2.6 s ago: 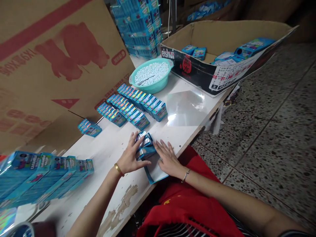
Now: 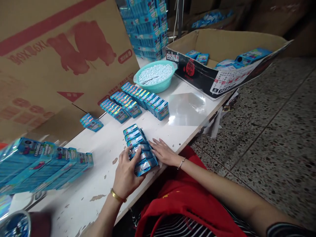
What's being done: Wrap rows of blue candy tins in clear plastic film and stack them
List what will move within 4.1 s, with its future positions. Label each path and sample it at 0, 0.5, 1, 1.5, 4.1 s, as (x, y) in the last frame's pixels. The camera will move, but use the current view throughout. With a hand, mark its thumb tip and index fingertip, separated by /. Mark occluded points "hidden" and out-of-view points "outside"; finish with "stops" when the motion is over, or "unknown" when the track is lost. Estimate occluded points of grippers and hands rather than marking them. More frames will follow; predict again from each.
blue cardboard display tray: (147, 155) (146, 148) stops
clear plastic film sleeve: (186, 109) (186, 109) (183, 107) (180, 113) hidden
left hand: (144, 169)/(141, 147) (150, 163)/(147, 142) (183, 171)/(188, 152) (186, 141)/(178, 132) unknown
right hand: (153, 151)/(148, 142) (153, 150)/(148, 140) (181, 113)/(182, 113) (183, 106)/(182, 108) unknown

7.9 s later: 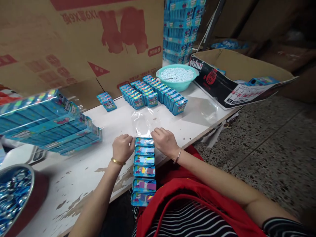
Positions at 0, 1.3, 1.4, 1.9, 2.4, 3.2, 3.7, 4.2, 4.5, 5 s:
blue cardboard display tray: (144, 170) (144, 170) (144, 170) (144, 170) (144, 170) (144, 170) (141, 171) (137, 173) (128, 149) (137, 136)
bunch of blue candy tins: (144, 151) (144, 151) (144, 151) (144, 151) (144, 151) (144, 151) (140, 152) (129, 158) (123, 134) (126, 129)
bunch of blue candy tins: (144, 185) (144, 185) (144, 185) (144, 185) (144, 185) (144, 185) (142, 184) (142, 184) (130, 156) (146, 137)
clear plastic film sleeve: (145, 123) (142, 123) (141, 123) (142, 127) (135, 135) (139, 133) (136, 144) (134, 164) (129, 151) (137, 136)
left hand: (135, 138)/(132, 146) (132, 142)/(132, 147) (131, 145)/(131, 148) (132, 146)/(131, 151) (128, 156)/(128, 161) (128, 157)/(129, 161) (131, 169)/(131, 173) (132, 188)/(134, 193) (130, 172)/(123, 167) (152, 151)/(149, 156)
right hand: (154, 137)/(153, 138) (151, 140)/(148, 139) (152, 143)/(148, 141) (155, 144)/(157, 145) (149, 144)/(151, 143) (152, 153)/(154, 156) (155, 164)/(157, 165) (154, 174)/(157, 176) (145, 166)/(145, 155) (156, 141)/(152, 137)

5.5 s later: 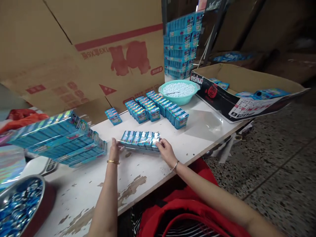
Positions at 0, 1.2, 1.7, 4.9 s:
blue cardboard display tray: (140, 142) (147, 142) (148, 142) (76, 117)
bunch of blue candy tins: (131, 138) (138, 140) (137, 140) hidden
bunch of blue candy tins: (150, 140) (157, 138) (157, 137) hidden
clear plastic film sleeve: (140, 142) (147, 143) (148, 142) (76, 115)
right hand: (157, 141)/(161, 146) (167, 135)/(170, 140) (167, 135)/(171, 140) (135, 171)/(134, 157)

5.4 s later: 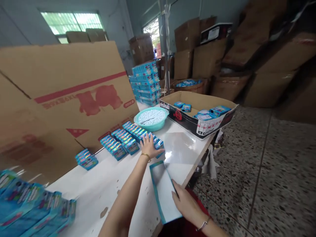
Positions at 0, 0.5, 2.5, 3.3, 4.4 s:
blue cardboard display tray: (165, 191) (172, 183) (159, 179) (155, 177) (156, 174)
bunch of blue candy tins: (157, 145) (159, 144) (157, 156) stops
bunch of blue candy tins: (144, 136) (144, 136) (131, 166) (150, 186) (145, 184)
left hand: (164, 151)/(151, 135) (163, 150)/(156, 134) (134, 181)/(114, 150) (150, 198)/(147, 172) (179, 161)/(172, 159)
right hand: (174, 192)/(171, 180) (178, 189)/(173, 177) (163, 180)/(160, 170) (160, 187)/(154, 176) unknown

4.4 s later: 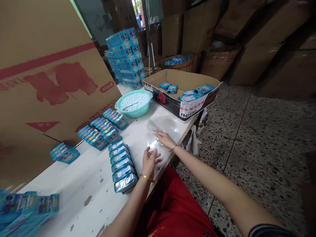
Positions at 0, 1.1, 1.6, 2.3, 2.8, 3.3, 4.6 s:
blue cardboard display tray: (129, 168) (129, 168) (129, 168) (129, 168) (129, 168) (129, 168) (106, 199)
bunch of blue candy tins: (119, 153) (119, 153) (119, 153) (119, 153) (119, 153) (119, 153) (82, 192)
bunch of blue candy tins: (124, 176) (124, 176) (124, 176) (124, 176) (124, 176) (124, 176) (102, 220)
clear plastic film sleeve: hidden (154, 141) (151, 140) (144, 138) (152, 146) (151, 143) (134, 160)

